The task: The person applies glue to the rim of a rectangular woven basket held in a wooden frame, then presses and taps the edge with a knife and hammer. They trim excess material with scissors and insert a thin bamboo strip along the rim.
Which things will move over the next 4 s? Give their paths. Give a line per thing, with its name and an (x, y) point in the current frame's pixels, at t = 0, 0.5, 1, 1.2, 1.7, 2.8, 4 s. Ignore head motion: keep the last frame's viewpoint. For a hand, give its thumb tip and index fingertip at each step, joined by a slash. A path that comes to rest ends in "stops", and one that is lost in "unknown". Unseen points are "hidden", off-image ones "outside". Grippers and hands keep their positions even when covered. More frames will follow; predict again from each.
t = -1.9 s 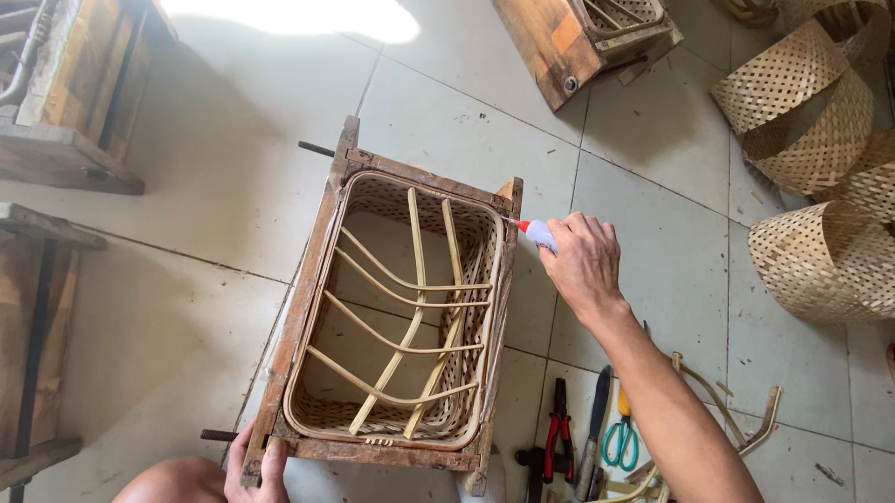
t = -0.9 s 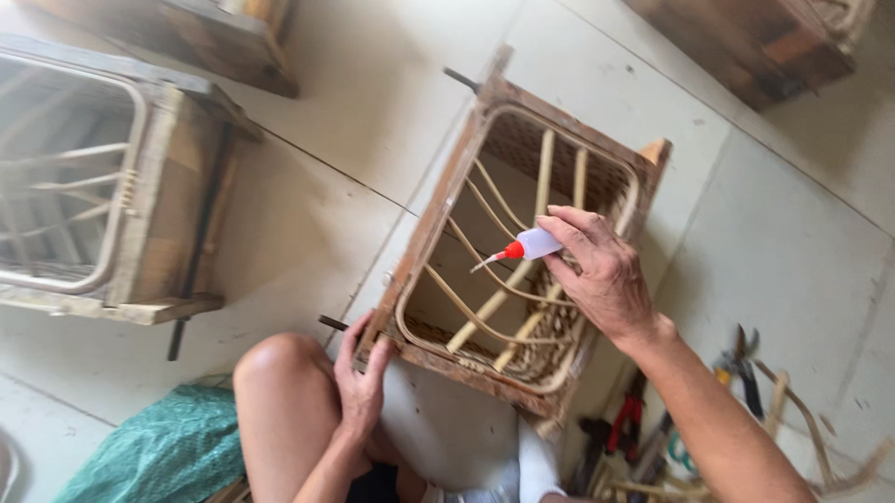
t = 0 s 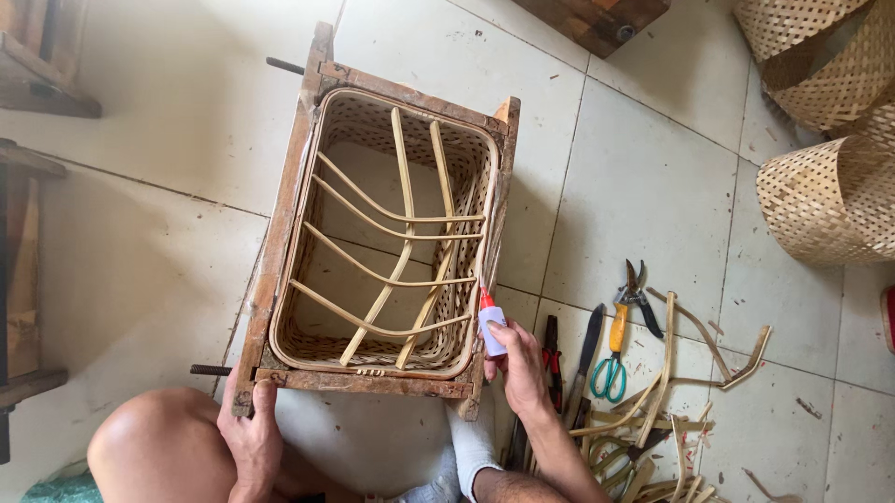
woven basket in wooden frame: (387, 235) (387, 241) (374, 239) (374, 239) (374, 216) (442, 243) (390, 213)
small glue bottle with red cap: (491, 324) (532, 272) (564, 274) (553, 278) (550, 271) stops
left hand: (268, 380)/(253, 356) (268, 379)/(249, 354) (186, 258)/(197, 245) (234, 127)/(255, 153) (286, 61)/(306, 99) (278, 321)/(263, 306) (248, 349)/(177, 299)
right hand: (502, 326)/(485, 327) (526, 286)/(521, 274) (551, 273)/(568, 270) (541, 281)/(561, 273) (473, 190)/(461, 202) (510, 370)/(520, 336) (533, 293)/(565, 277)

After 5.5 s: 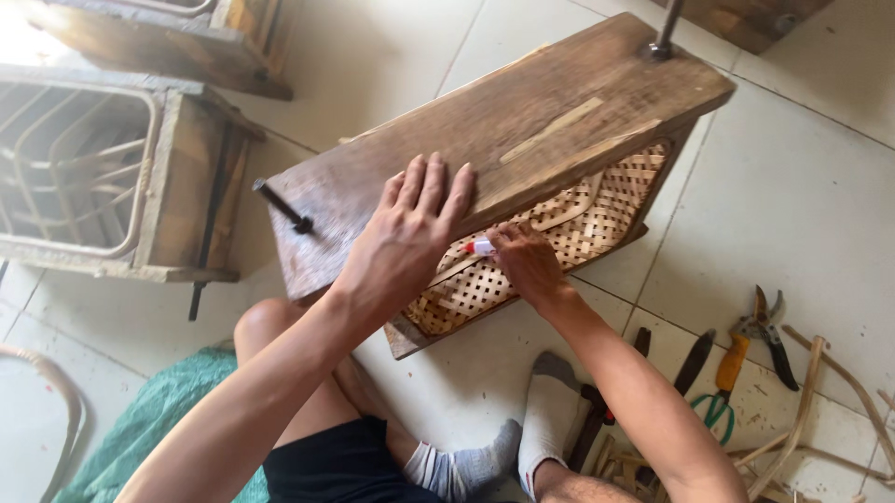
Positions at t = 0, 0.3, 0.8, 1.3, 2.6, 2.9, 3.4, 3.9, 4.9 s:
woven basket in wooden frame: (496, 189) (502, 182) (498, 191) (485, 193) (471, 208) (485, 214) stops
small glue bottle with red cap: (482, 246) (474, 239) (482, 236) (521, 221) (548, 194) (479, 213) (459, 190) (455, 214) (426, 256)
left hand: (423, 219)/(462, 161) (439, 210)/(466, 152) (433, 202)/(465, 151) (419, 193)/(459, 144) (388, 179)/(408, 127) (396, 232)/(391, 188) stops
right hand: (492, 257)/(492, 230) (485, 240)/(482, 225) (497, 241)/(489, 229) (540, 231)/(528, 214) (541, 219)/(553, 203) (483, 227)/(492, 230) (468, 212)/(470, 215) (482, 230)/(483, 241) (439, 273)/(451, 279)

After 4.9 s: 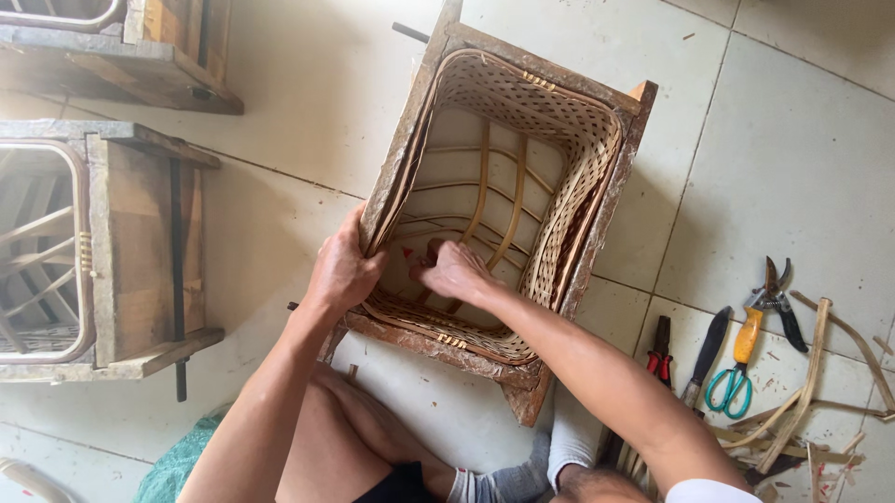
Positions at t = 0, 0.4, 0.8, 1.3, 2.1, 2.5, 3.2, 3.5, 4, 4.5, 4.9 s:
woven basket in wooden frame: (489, 210) (478, 210) (496, 209) (513, 222) stops
small glue bottle with red cap: (418, 261) (415, 286) (726, 313) (692, 310) (690, 290) stops
knife with dark blade and wooden handle: (695, 381) (695, 381) (695, 381) (695, 381) outside outside outside hidden hidden hidden hidden
left hand: (385, 252)/(372, 199) (377, 254)/(368, 204) (403, 259)/(398, 249) (536, 351)/(518, 303) (540, 358)/(523, 320) (543, 364)/(530, 315) (556, 366)/(549, 328) (553, 368)/(570, 331) (554, 359)/(568, 324) (558, 356)/(564, 333) (383, 329)/(369, 299)
right hand: (431, 273)/(446, 279) (409, 293)/(429, 287) (679, 304)/(701, 289) (660, 291)/(681, 287) (683, 371)/(696, 363) (696, 367)/(706, 365) (680, 429)/(666, 387) (678, 399)/(643, 359) (672, 400)/(638, 357) (695, 401)/(655, 355) (610, 418)/(600, 341)

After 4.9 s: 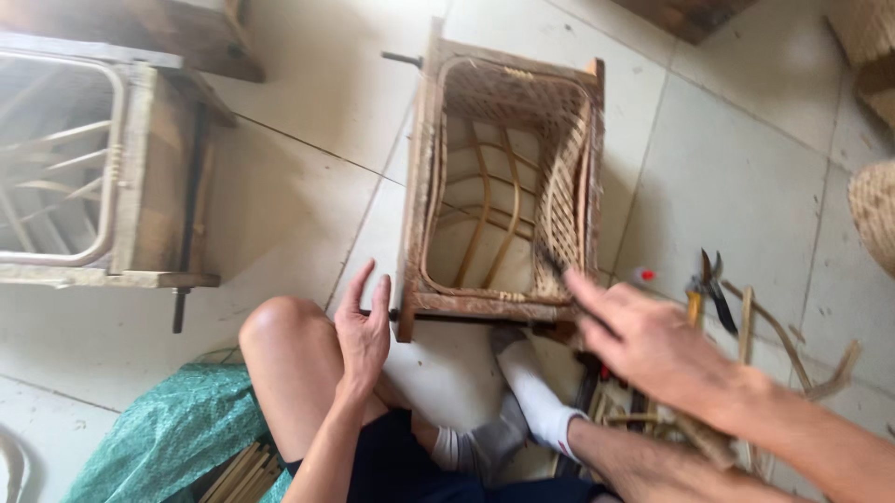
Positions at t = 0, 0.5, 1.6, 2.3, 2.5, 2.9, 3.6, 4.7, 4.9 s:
woven basket in wooden frame: (506, 189) (506, 189) (496, 204) (497, 197) (492, 199) (491, 206) (498, 205) (517, 213) (517, 206)
knife with dark blade and wooden handle: (636, 363) (541, 370) (517, 175) (392, 131) (500, 41) (538, 83) (390, 59) (559, 44) (547, 11)
left hand: (387, 283)/(373, 260) (419, 275)/(406, 247) (442, 268)/(388, 238) (435, 273)/(384, 235) (432, 272)/(386, 238) (457, 229)/(400, 185) (460, 208)/(405, 169) (446, 198)/(411, 164) (447, 200)/(413, 163)
right hand: (585, 335)/(575, 278) (486, 345)/(479, 310) (491, 209)/(470, 195) (393, 168)/(400, 172) (456, 89)/(469, 98) (501, 105)/(484, 108) (407, 110)/(418, 109) (523, 61)/(527, 76) (520, 45)/(517, 39)

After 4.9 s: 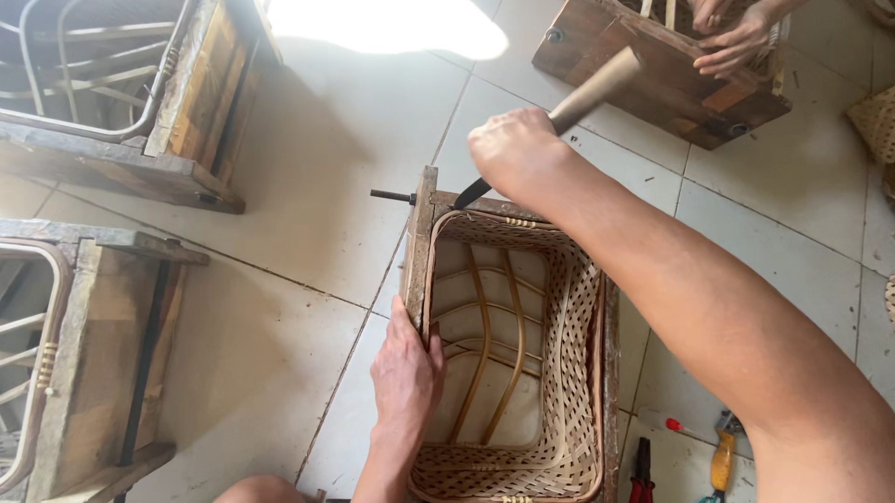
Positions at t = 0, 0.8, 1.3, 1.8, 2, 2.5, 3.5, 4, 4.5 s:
woven basket in wooden frame: (513, 352) (499, 364) (491, 364) (480, 363) (483, 363) (481, 367) (481, 364) (487, 362) (487, 353)
knife with dark blade and wooden handle: (548, 129) (685, 229) (680, 231) (639, 184) (629, 177) (678, 213) (714, 436) (703, 434) (669, 422)
left hand: (430, 338)/(390, 296) (440, 332)/(383, 284) (512, 252)/(487, 188) (518, 248)/(484, 208) (519, 254)/(486, 214) (518, 254)/(488, 216) (592, 365)/(554, 332) (588, 364)/(562, 335) (586, 362)/(567, 348)
right hand: (516, 165)/(512, 155) (619, 219)/(619, 217) (600, 232)/(597, 233) (575, 209)/(573, 207) (577, 210)/(578, 206) (608, 224)/(616, 221) (657, 368)/(647, 372) (637, 367)/(633, 381) (623, 372)/(615, 379)

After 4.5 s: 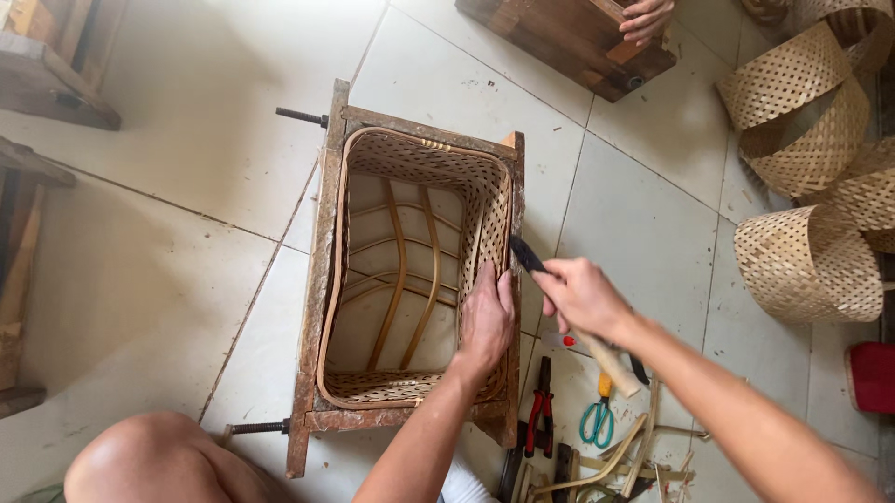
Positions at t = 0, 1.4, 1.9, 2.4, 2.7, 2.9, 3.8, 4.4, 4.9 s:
woven basket in wooden frame: (415, 272) (405, 275) (408, 278) (422, 269) (416, 271) (413, 281) (407, 250) (361, 234) (385, 276)
knife with dark blade and wooden handle: (571, 310) (612, 460) (586, 468) (617, 471) stops
left hand: (507, 277)/(492, 271) (503, 304)/(457, 263) (434, 432)/(430, 386) (395, 421)/(397, 382) (388, 424)/(390, 385) (391, 437)/(382, 376) (322, 223)/(298, 212) (463, 263)/(451, 247) (460, 363)/(469, 332)
right hand: (537, 279)/(532, 289) (597, 428)/(585, 411) (576, 462)/(596, 442) (515, 444)/(532, 418) (433, 418)/(438, 375) (440, 422)/(459, 380) (493, 355)/(487, 329) (391, 430)/(373, 397) (522, 451)/(513, 432)

